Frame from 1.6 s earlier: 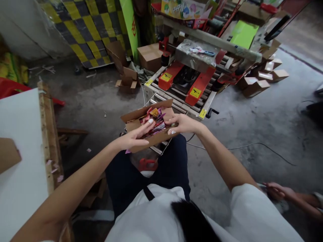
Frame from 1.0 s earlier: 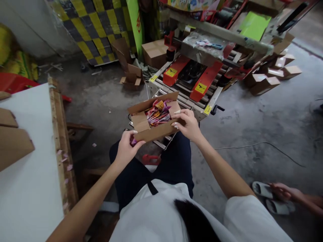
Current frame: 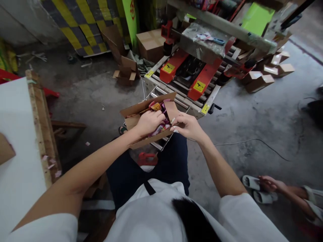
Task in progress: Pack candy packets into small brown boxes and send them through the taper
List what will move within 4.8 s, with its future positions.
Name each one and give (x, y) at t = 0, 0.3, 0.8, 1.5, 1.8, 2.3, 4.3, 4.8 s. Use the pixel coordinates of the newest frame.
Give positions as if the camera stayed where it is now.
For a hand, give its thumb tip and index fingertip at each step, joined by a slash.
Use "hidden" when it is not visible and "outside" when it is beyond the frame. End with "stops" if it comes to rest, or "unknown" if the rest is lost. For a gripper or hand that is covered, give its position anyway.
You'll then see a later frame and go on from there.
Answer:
small brown box of candy packets: (152, 121) (151, 121) (153, 117) (151, 121) (156, 123) (162, 116) (193, 65) hidden
left hand: (163, 119)/(161, 120) (161, 118)/(164, 120) (158, 141)/(160, 121) (159, 139)/(159, 119) (161, 139)/(160, 127) (159, 130)/(149, 106) (197, 140)/(196, 142) (193, 212)/(184, 196)
right hand: (169, 128)/(172, 128) (166, 121)/(170, 120) (164, 121)/(156, 112) (147, 102)/(144, 91) (155, 124)/(149, 116) (169, 115)/(165, 106) (188, 158)/(183, 154) outside/(135, 226)

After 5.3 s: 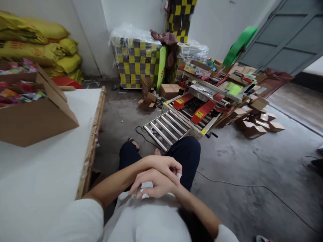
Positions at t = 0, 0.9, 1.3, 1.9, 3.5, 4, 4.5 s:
small brown box of candy packets: (30, 114) (30, 114) (30, 114) (30, 114) (41, 148) (110, 115) (171, 121)
left hand: (181, 189)/(178, 183) (175, 200)/(172, 190) (160, 193)/(158, 187) (138, 144)/(133, 145) unknown
right hand: (135, 198)/(127, 199) (122, 220)/(111, 225) (107, 239)/outside (114, 178)/(109, 181) (62, 150)/(50, 149) (147, 117)/(157, 102) (185, 129)/(190, 119)

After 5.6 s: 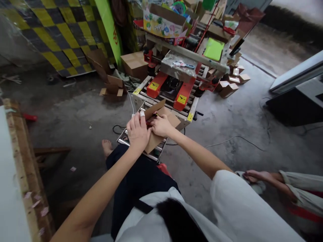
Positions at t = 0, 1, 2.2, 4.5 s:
small brown box of candy packets: (155, 126) (159, 130) (166, 96) hidden
left hand: (150, 128)/(143, 114) (154, 121)/(154, 113) outside (132, 128)/(125, 112)
right hand: (152, 128)/(149, 127) (158, 119)/(158, 110) (143, 137)/(143, 126) (180, 123)/(175, 123)

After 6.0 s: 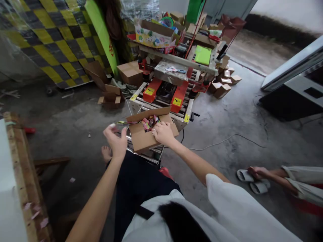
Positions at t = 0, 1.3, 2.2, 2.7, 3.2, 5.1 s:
small brown box of candy packets: (151, 130) (153, 124) (158, 127) (153, 121) (158, 101) hidden
left hand: (128, 128)/(118, 124) (149, 125)/(154, 122) (162, 141)/(150, 123) (150, 133)/(149, 128) (109, 175)/(112, 167) (167, 139)/(172, 134)
right hand: (154, 130)/(155, 133) (151, 130)/(153, 129) (160, 123)/(155, 116) (149, 153)/(151, 127) (151, 113)/(153, 102) (177, 119)/(172, 119)

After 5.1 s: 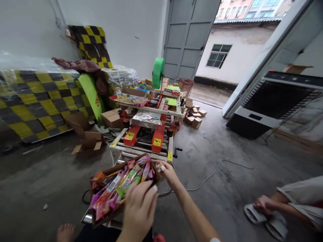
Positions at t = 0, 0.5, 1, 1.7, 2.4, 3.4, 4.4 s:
small brown box of candy packets: (124, 188) (122, 188) (123, 185) (128, 183) (125, 179) (126, 177) (133, 188)
left hand: (147, 194)/(150, 187) (116, 213)/(118, 186) (121, 196)/(120, 189) (129, 204)/(131, 176) (131, 200)/(131, 197) (125, 177)/(123, 178) (124, 198)/(120, 179)
right hand: (158, 162)/(154, 162) (145, 211)/(140, 185) (144, 192)/(142, 180) (142, 188)/(137, 168) (144, 192)/(133, 178) (128, 176)/(130, 176) (135, 176)/(136, 175)

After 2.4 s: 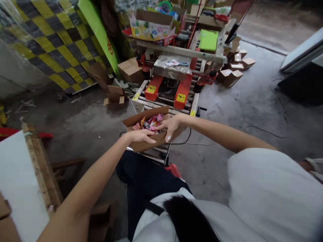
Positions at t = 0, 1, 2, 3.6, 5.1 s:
small brown box of candy packets: (150, 128) (150, 127) (155, 135) (164, 95) hidden
small brown box of candy packets: (7, 230) (7, 230) (7, 230) (7, 230) (150, 134)
left hand: (156, 144)/(155, 142) (148, 127)/(147, 128) (150, 142)/(145, 128) outside (177, 138)/(179, 136)
right hand: (166, 140)/(156, 129) (151, 127)/(152, 127) (158, 128)/(158, 127) (151, 110)/(161, 93) unknown

